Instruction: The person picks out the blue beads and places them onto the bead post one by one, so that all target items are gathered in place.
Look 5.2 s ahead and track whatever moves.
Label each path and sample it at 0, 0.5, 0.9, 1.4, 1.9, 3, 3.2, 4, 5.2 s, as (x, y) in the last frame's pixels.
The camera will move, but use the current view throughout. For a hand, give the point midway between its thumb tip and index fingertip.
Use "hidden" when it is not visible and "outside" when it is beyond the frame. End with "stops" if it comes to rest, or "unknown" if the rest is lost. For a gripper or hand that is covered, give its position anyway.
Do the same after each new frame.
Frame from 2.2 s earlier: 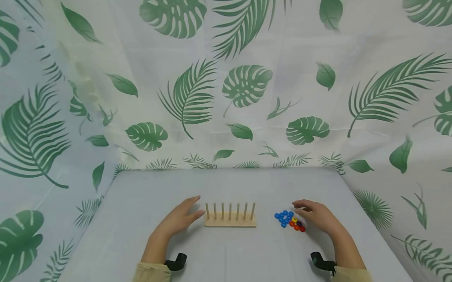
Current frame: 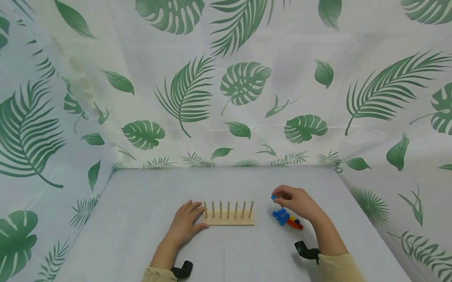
blue bead: (273, 197) (258, 199) (253, 201) (251, 206) (250, 212) (249, 216) stops
right hand: (280, 198) (264, 199) (259, 202) (258, 207) (257, 212) (256, 216) (256, 216) (257, 215) (292, 204)

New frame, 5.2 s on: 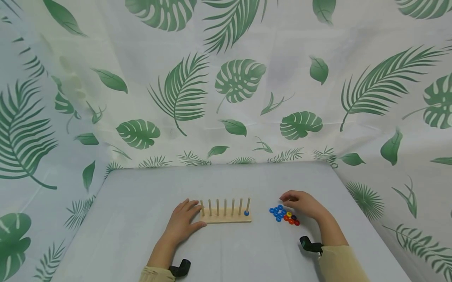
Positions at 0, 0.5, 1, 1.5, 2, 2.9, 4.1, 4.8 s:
blue bead: (280, 207) (280, 207) (280, 206) (281, 204) (282, 202) (263, 195) (248, 201) (247, 210)
right hand: (288, 201) (287, 205) (286, 205) (287, 205) (289, 202) (269, 196) (255, 201) (254, 209)

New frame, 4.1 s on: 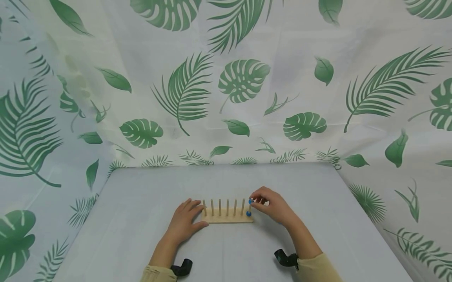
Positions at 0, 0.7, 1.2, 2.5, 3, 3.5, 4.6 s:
blue bead: (251, 201) (249, 210) stops
right hand: (257, 202) (256, 210) (256, 212) (264, 204) (287, 197) (297, 205) (294, 208)

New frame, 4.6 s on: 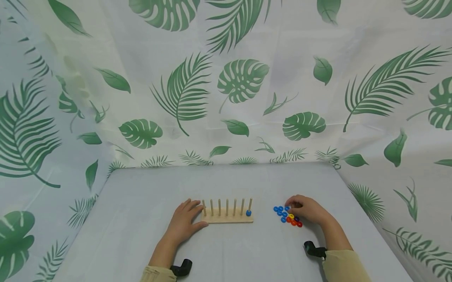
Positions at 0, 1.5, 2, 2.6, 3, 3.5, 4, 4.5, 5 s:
blue bead: (287, 208) (283, 195) (266, 195) (253, 197) (251, 199) (249, 203) (249, 208) stops
right hand: (293, 208) (288, 196) (272, 195) (260, 197) (257, 199) (256, 203) (256, 209) stops

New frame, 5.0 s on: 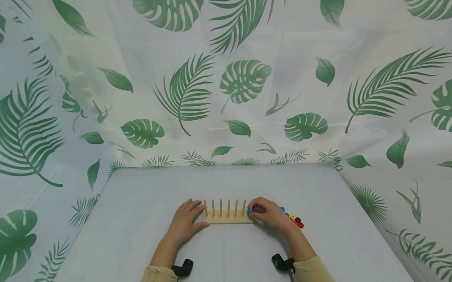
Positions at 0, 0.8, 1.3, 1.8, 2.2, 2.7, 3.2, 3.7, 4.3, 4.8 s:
blue bead: (282, 208) (282, 208) (282, 208) (282, 208) (282, 208) (282, 208) (283, 206) (282, 201) (266, 196) (257, 197)
right hand: (256, 212) (263, 205) (282, 199) (292, 204) (290, 206) (289, 207) (289, 207) (288, 202) (272, 198) (262, 198)

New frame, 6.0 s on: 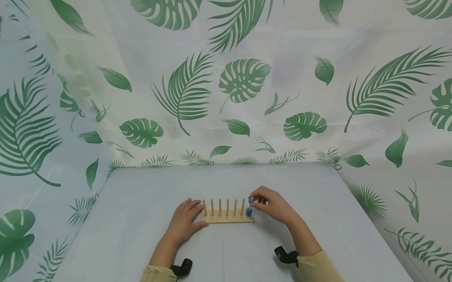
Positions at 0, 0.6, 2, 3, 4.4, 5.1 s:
right hand: (257, 201) (256, 207) (256, 208) (291, 205) (291, 208) (291, 209)

